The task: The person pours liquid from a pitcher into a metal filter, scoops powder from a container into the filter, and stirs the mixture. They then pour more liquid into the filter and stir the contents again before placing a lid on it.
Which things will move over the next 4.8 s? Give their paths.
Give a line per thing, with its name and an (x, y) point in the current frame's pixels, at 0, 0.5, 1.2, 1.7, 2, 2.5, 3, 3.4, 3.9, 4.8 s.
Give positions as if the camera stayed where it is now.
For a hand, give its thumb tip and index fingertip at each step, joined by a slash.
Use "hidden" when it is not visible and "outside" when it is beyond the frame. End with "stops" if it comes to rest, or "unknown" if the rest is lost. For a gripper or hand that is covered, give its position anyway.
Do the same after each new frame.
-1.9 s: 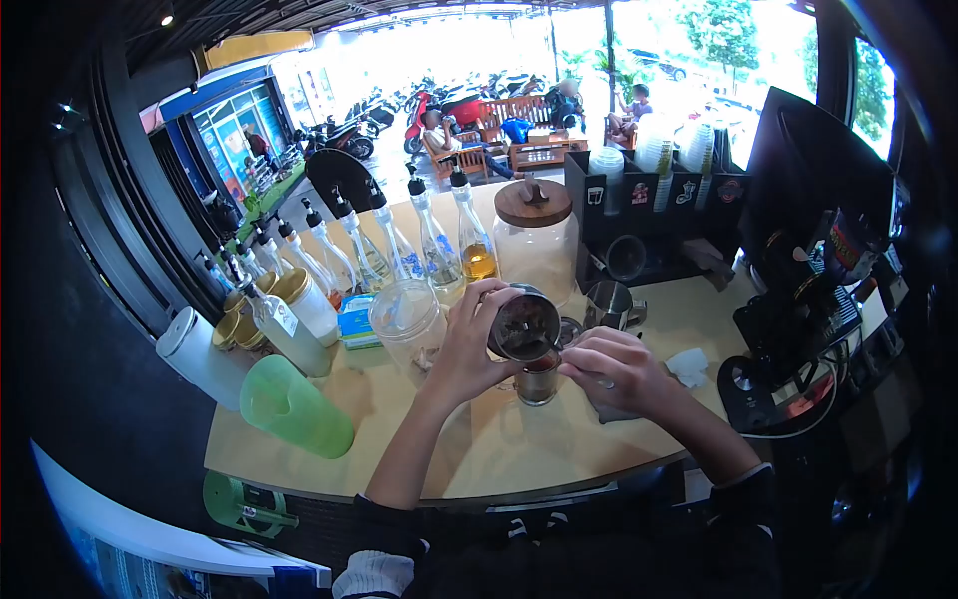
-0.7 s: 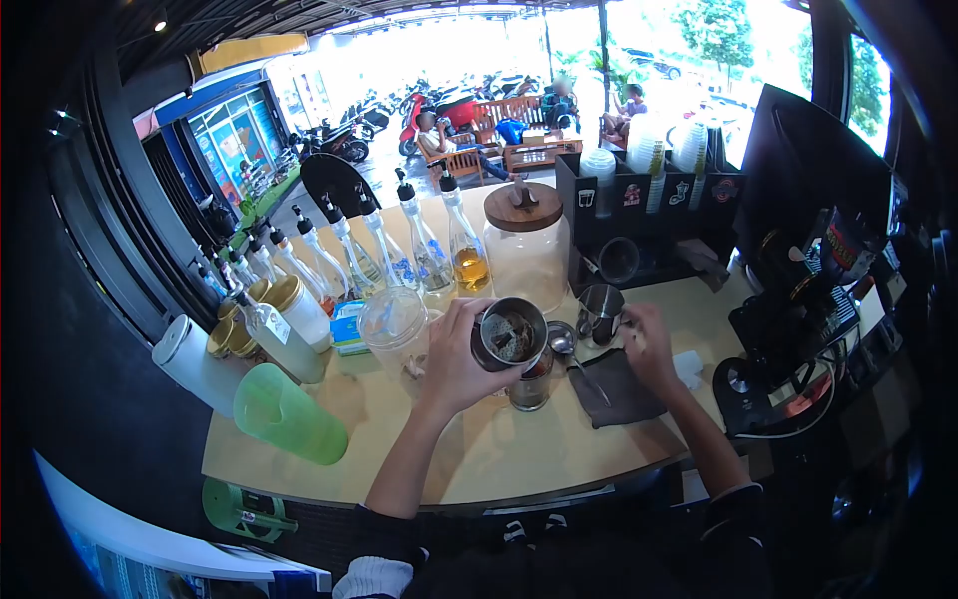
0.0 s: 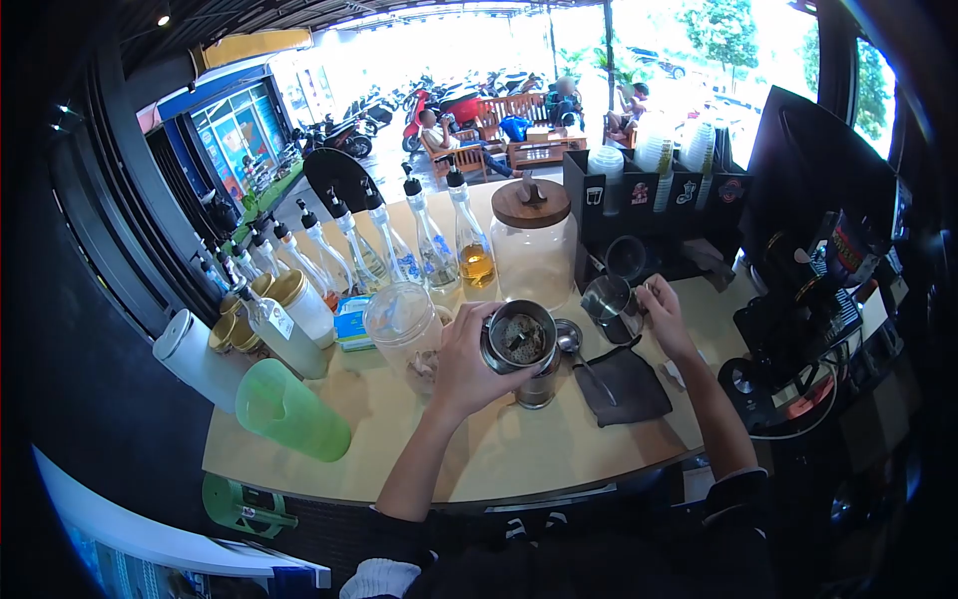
stainless steel pitcher: (612, 307) (596, 281) (566, 273) (570, 269) (564, 273) (569, 270) (580, 269) (578, 271) (581, 276) (581, 290)
right hand: (637, 282)/(642, 293) (614, 240)/(625, 248) (566, 237)/(591, 237) (568, 235)/(596, 237) (563, 239)/(589, 238) (567, 237)/(594, 235) (585, 234)/(606, 233) (581, 236)/(606, 235) (581, 243)/(607, 242) (585, 251)/(607, 250)

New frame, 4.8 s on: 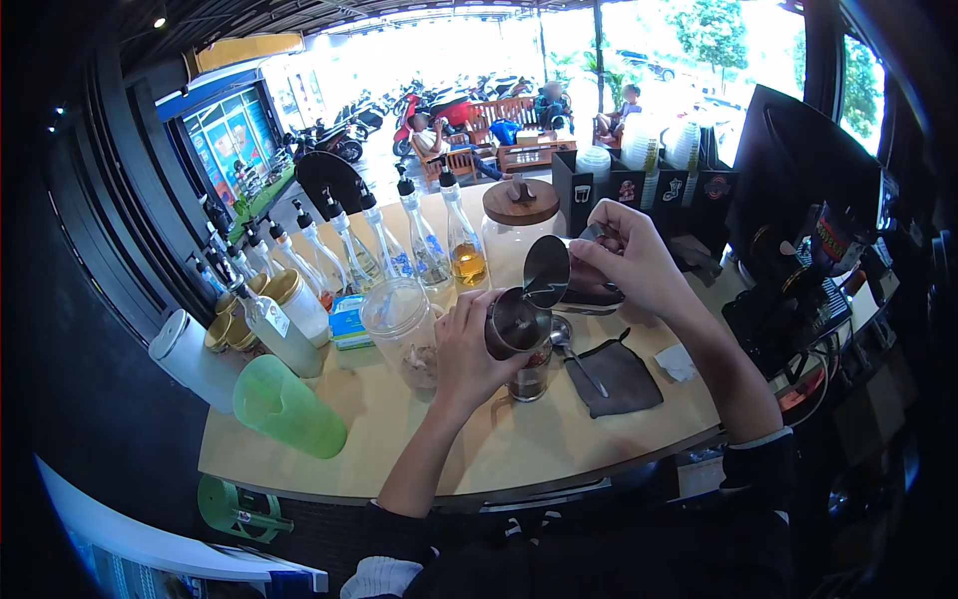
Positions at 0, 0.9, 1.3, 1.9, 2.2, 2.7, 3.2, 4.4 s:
metal coffee filter cup: (516, 323) (517, 323) (509, 315) (502, 311) (504, 316) (508, 321) (513, 324) (514, 330)
stainless steel pitcher: (569, 276) (597, 274) (615, 302) (603, 309) stops
right hand: (572, 241)/(593, 240) (604, 236)/(619, 242) (630, 270)/(640, 276) (624, 285)/(629, 292) (622, 293)/(625, 299) (644, 329)/(652, 316) (642, 334)/(646, 322) (637, 338)/(643, 325)

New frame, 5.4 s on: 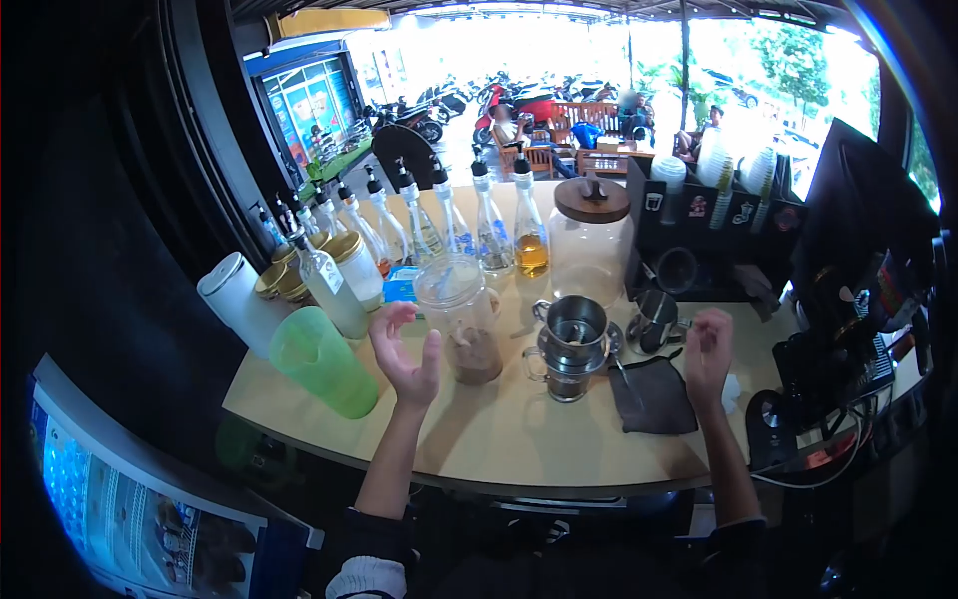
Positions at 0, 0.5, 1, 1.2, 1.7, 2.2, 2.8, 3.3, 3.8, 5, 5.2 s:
clear plastic powder container: (461, 319) (465, 324) (478, 332) (482, 334) (484, 335) (487, 337) (484, 336) (485, 328) (487, 330) (464, 322) (464, 322)
white plastic scoop: hidden hidden hidden hidden hidden hidden (486, 331) (494, 324) (497, 300) (606, 305) (606, 305)
left hand: (447, 333)/(402, 297) (486, 375)/(463, 323) (486, 381)/(461, 319) (488, 383)/(461, 322) unknown
right hand: (691, 329)/(696, 319) (435, 293)/(442, 292) (491, 330)/(477, 323) (489, 336)/(483, 329) (493, 349)/(489, 337) (500, 346)/(499, 338) (489, 327)/(488, 322) (501, 312)/(502, 306) (514, 287)/(508, 284) (645, 311)/(634, 300) (643, 313)/(636, 304)

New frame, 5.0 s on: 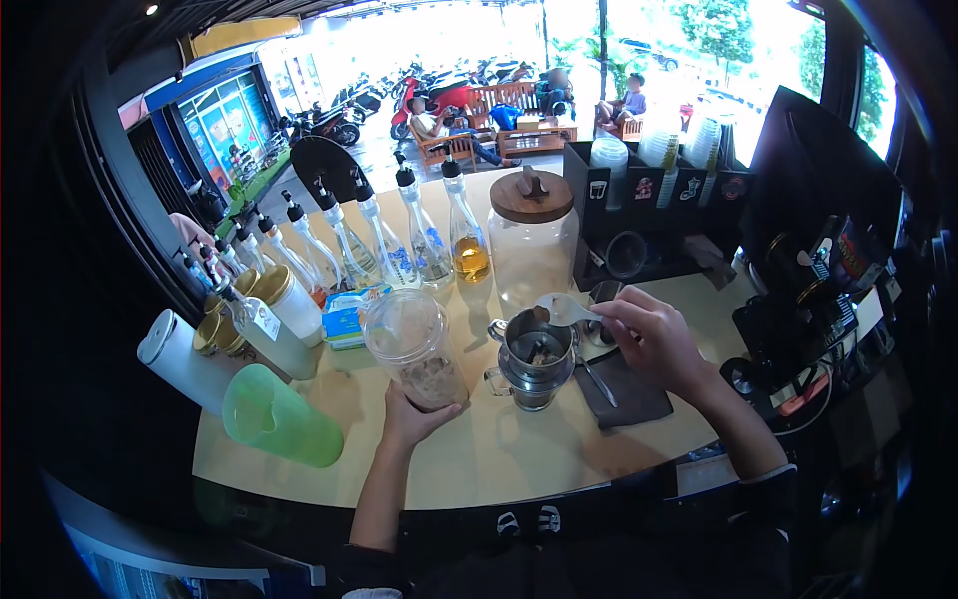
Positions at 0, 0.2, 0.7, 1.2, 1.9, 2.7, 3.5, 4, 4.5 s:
white plastic scoop: (564, 310) (565, 311) (562, 330) (553, 331) (406, 350) hidden hidden hidden hidden
left hand: (460, 403)/(433, 363) (460, 403)/(433, 364) (459, 403)/(431, 363) (460, 403)/(414, 355) (418, 385)/(364, 351) (536, 380)/(511, 326) (537, 383)/(515, 337) stops
right hand: (611, 317)/(598, 308) (610, 321)/(601, 313) (615, 351)/(602, 335) (613, 358)/(594, 339) (420, 304)/(401, 300) (636, 303)/(636, 312) (632, 252)/(644, 262) (607, 261)/(630, 264) (596, 262)/(615, 263)

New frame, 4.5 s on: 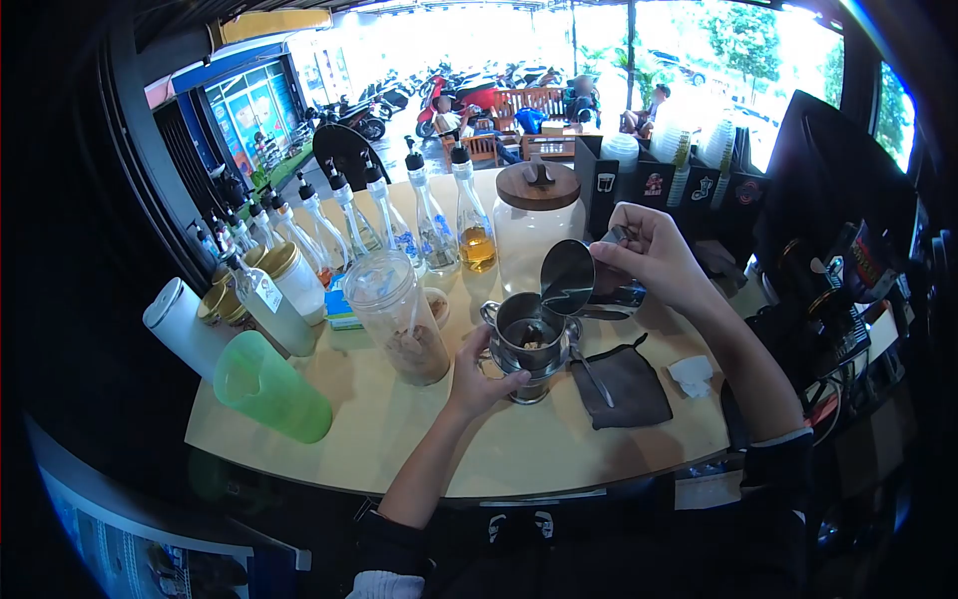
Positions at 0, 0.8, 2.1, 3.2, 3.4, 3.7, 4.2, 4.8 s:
stainless steel pitcher: (590, 282) (580, 277) (582, 271) (569, 261) (573, 260) (575, 260) (583, 271) (638, 301)
right hand: (591, 243)/(612, 245) (578, 239)/(604, 240) (584, 235)/(605, 236) (566, 224)/(589, 221) (568, 222)/(591, 221) (568, 224)/(589, 222) (578, 233)/(601, 234) (653, 268)/(667, 279)

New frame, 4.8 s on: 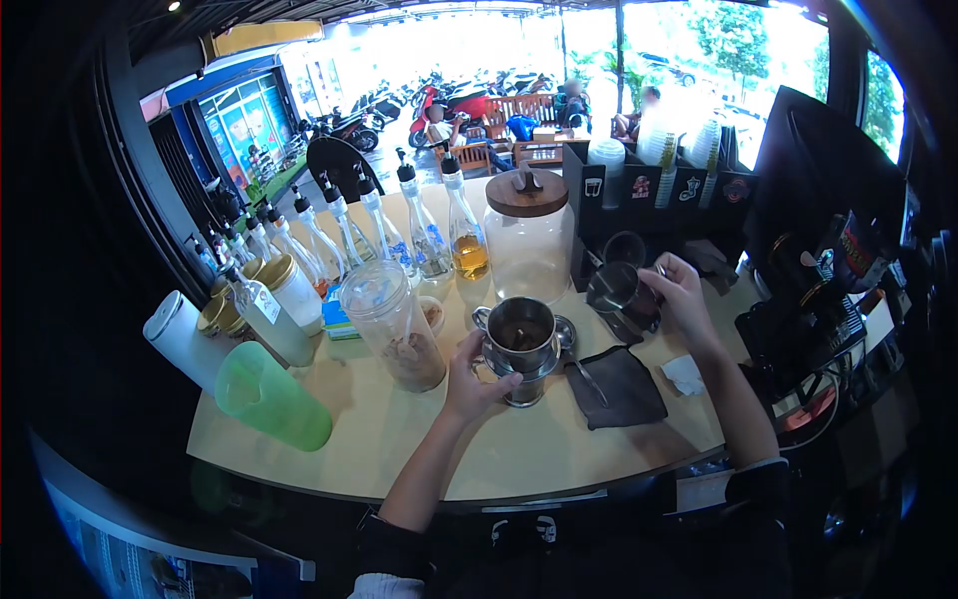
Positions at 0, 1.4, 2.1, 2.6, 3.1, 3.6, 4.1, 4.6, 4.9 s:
metal spoon: (590, 380) (585, 351) (550, 294) (544, 305) (543, 320) (551, 322) (556, 319) stops
right hand: (640, 268)/(655, 279) (589, 347)/(588, 345) (545, 298)/(545, 293) (540, 315)/(539, 304) (534, 330)/(537, 317) (542, 328)/(544, 319) stops

